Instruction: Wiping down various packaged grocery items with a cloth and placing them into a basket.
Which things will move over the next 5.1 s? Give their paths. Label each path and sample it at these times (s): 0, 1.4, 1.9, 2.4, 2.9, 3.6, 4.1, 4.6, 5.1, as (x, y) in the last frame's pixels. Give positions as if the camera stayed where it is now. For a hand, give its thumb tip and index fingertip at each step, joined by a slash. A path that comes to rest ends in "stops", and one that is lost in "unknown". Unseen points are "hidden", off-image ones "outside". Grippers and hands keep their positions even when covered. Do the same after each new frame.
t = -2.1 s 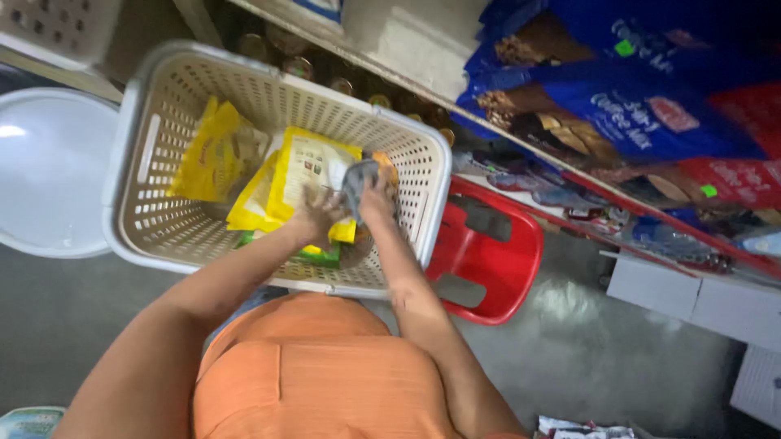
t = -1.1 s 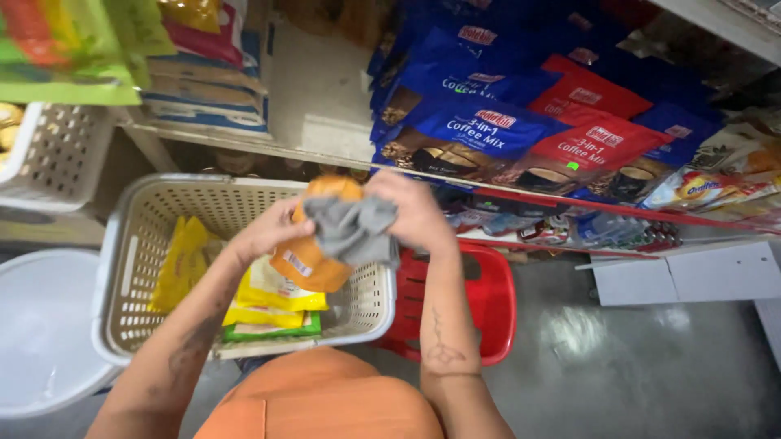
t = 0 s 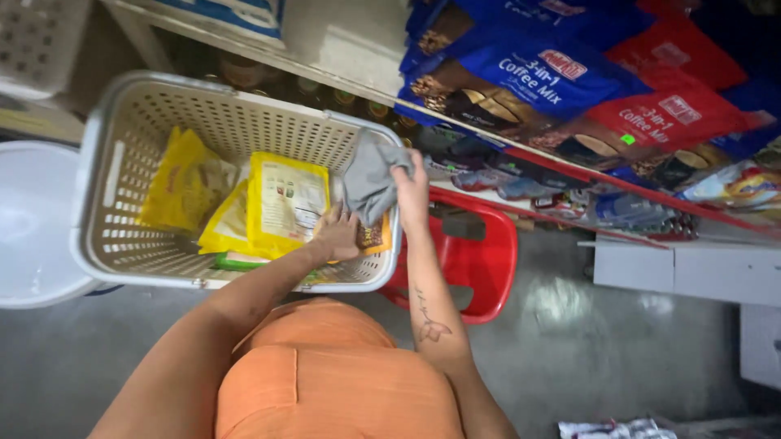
gray cloth: (372, 177) (311, 120) (331, 97) (344, 217) (321, 92) (303, 100) (369, 74) (263, 139) (309, 114)
orange OldTown coffee pouch: (370, 234) (324, 115) (316, 127) (340, 97) (341, 117) (319, 123) (321, 162) (319, 97) (325, 105)
left hand: (358, 247)/(353, 216) (303, 124)/(314, 103) (279, 70)/(315, 85) (287, 37)/(247, 0) (283, 115)/(321, 117) (293, 98)/(330, 115) (280, 111)/(336, 133) (291, 117)/(318, 120) (268, 83)/(324, 102)
right hand: (391, 169)/(399, 150) (283, 148)/(291, 101) (298, 122)/(320, 81) (375, 134)/(360, 122) (304, 125)/(314, 72) (274, 167)/(282, 112) (338, 37)/(360, 52) (257, 160)/(260, 119) (290, 148)/(304, 107)

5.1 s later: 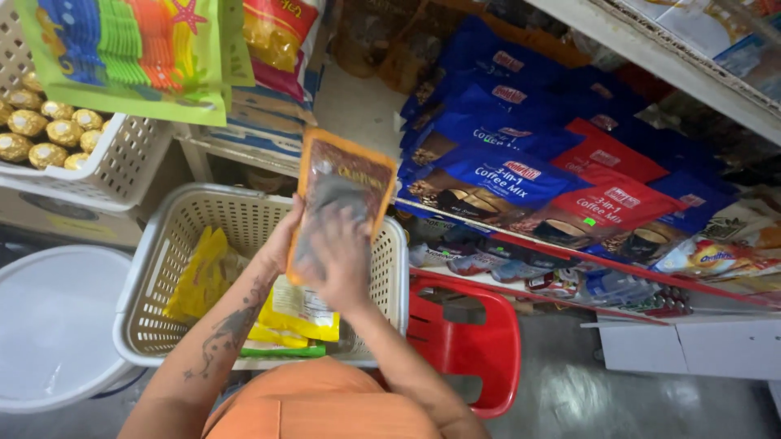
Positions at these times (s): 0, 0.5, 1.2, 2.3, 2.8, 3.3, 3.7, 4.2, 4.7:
gray cloth: (331, 217) (336, 212) (363, 272) (334, 235) (347, 257) (357, 209) (326, 221) (396, 255) (322, 235)
orange OldTown coffee pouch: (340, 207) (339, 215) (353, 196) (333, 200) (322, 214) (326, 221) (349, 203) (361, 225) (356, 216)
left hand: (296, 195)/(339, 205) (301, 197)/(328, 193) (347, 221)/(311, 160) (287, 185)/(344, 195) (301, 217)/(324, 218) (303, 236)/(316, 236) (320, 224)/(339, 204) (338, 229)/(308, 185) (333, 236)/(336, 206)
right hand: (315, 244)/(326, 212) (306, 260)/(309, 218) (357, 242)/(371, 212) (332, 243)/(346, 211) (350, 235)/(363, 207) (332, 217)/(344, 182) (290, 247)/(338, 195) (388, 226)/(396, 213) (322, 230)/(323, 199)

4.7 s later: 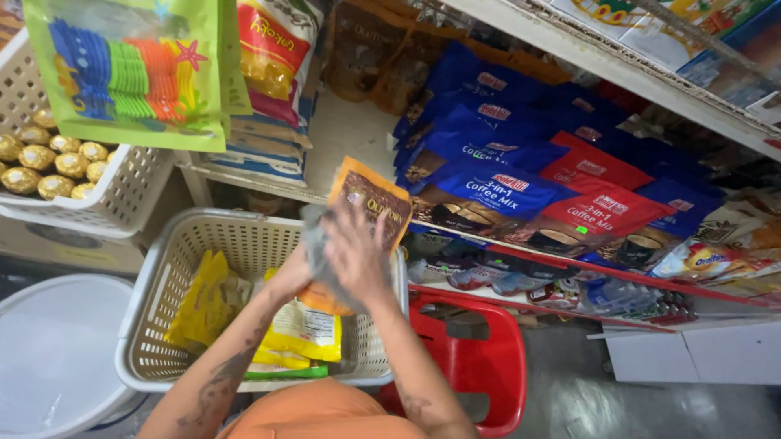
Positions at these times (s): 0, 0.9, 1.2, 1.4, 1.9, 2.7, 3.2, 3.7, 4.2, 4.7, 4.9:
gray cloth: (325, 250) (364, 190) (354, 203) (359, 225) (377, 245) (289, 256) (293, 264) (303, 249) (325, 234) (360, 292) (364, 270)
orange OldTown coffee pouch: (356, 232) (348, 249) (337, 238) (328, 225) (335, 225) (335, 226) (336, 232) (340, 228) (334, 224) (338, 221) (336, 228)
left hand: (335, 251)/(337, 223) (330, 232)/(339, 229) (313, 225)/(329, 230) (298, 218)/(315, 222) (270, 209)/(316, 206) (273, 242)/(300, 222) (262, 247)/(283, 221) (289, 238)/(312, 222) (294, 233)/(319, 220) (314, 213)/(332, 209) (335, 226)/(320, 204)
right hand: (325, 245)/(325, 216) (354, 196)/(361, 177) (342, 213)/(356, 189) (351, 221)/(367, 194) (378, 216)/(386, 199) (292, 284)/(284, 249) (285, 291)/(270, 263) (283, 290)/(275, 256) (307, 273)/(304, 238) (358, 255)/(357, 237) (353, 251)/(361, 233)

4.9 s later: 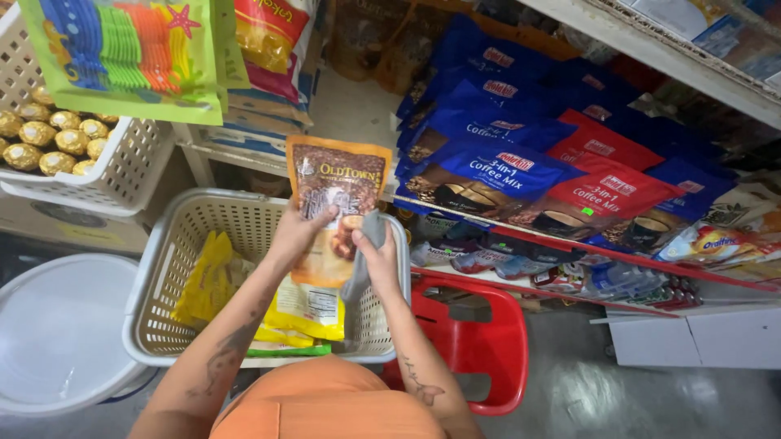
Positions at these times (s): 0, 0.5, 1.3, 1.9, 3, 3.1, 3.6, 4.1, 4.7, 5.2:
gray cloth: (365, 254) (316, 219) (359, 205) (404, 218) (378, 105) (378, 105) (379, 106) (381, 106) (310, 259) (297, 292)
orange OldTown coffee pouch: (336, 211) (335, 210) (325, 206) (372, 150) hidden hidden hidden hidden hidden hidden
left hand: (334, 209)/(320, 188) (295, 221)/(321, 210) (285, 198)/(320, 193) (346, 159)/(366, 172) (386, 55)/(376, 40) (380, 65)/(368, 53) (378, 91)/(370, 87) (383, 111)/(377, 102) (287, 265)/(279, 267) (280, 316)/(277, 320)
right hand: (354, 234)/(362, 216) (296, 235)/(313, 185) (357, 193)/(363, 188) (392, 207)/(413, 184) (383, 94)/(400, 91) (383, 92)/(403, 88) (368, 113)/(393, 92) (373, 88)/(399, 66) (321, 275)/(319, 250) (293, 330)/(295, 298)

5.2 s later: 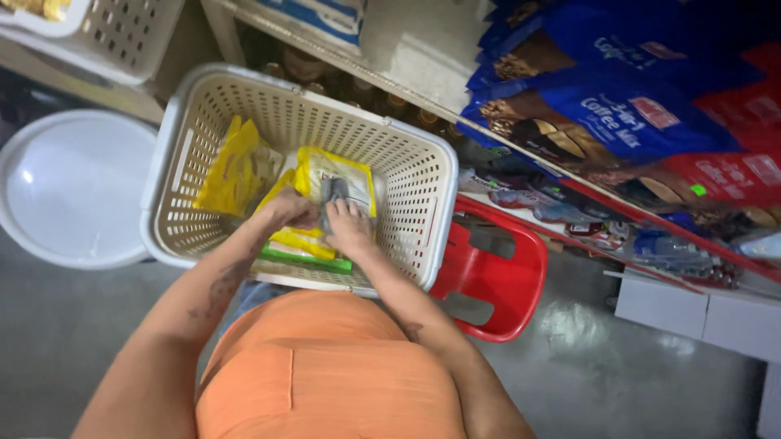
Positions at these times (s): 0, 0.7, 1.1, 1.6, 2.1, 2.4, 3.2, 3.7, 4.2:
gray cloth: (334, 198) (405, 136) (518, 58) (534, 141) (579, 131) (557, 89) (336, 192) (369, 160) (458, 156)
yellow ginger lemon drink bag: (336, 193) (371, 190) (382, 122) (398, 156) (416, 116) (385, 145) (402, 130) (390, 111) (408, 134)
left hand: (312, 216)/(308, 219) (386, 179)/(384, 131) (400, 86)/(403, 112) (406, 93)/(418, 122) (442, 8)/(475, 58) outside/(467, 39) (268, 146)/(320, 157) (254, 176)/(308, 182) (292, 217)/(343, 215)
right hand: (325, 236)/(331, 203) (415, 154)/(399, 128) (462, 110)/(529, 76) (556, 147)/(553, 119) (566, 100)/(566, 66) (542, 112)/(550, 89) (326, 219)/(316, 176) (370, 175)/(377, 124) (438, 156)/(468, 117)

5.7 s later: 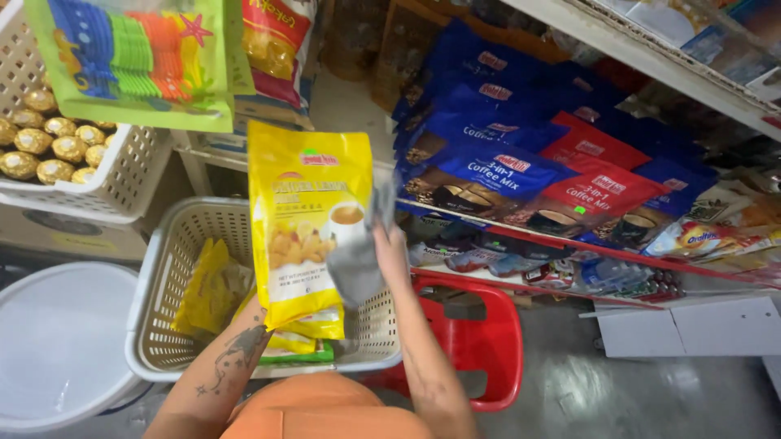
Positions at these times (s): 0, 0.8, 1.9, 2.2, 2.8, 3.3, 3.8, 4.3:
gray cloth: (364, 250) (408, 257) (360, 244) (385, 196) (350, 255) (424, 240) (500, 186) (411, 184)
yellow ginger lemon drink bag: (311, 222) (357, 232) (349, 233) (346, 225) (338, 219) (374, 206) (376, 203) (363, 186)
left hand: (281, 176)/(331, 193) (332, 241)/(336, 228) (360, 219)/(358, 190) (317, 238)/(327, 211) (337, 204)/(357, 193) (338, 216)/(315, 183) (334, 228)/(342, 215) (330, 213)/(335, 193)
right hand: (374, 221)/(377, 208) (420, 232)/(407, 222) (331, 252)/(367, 199) (377, 180)/(394, 143) (339, 246)/(359, 202) (410, 223)/(413, 212) (459, 199)/(462, 192) (405, 193)/(423, 162)

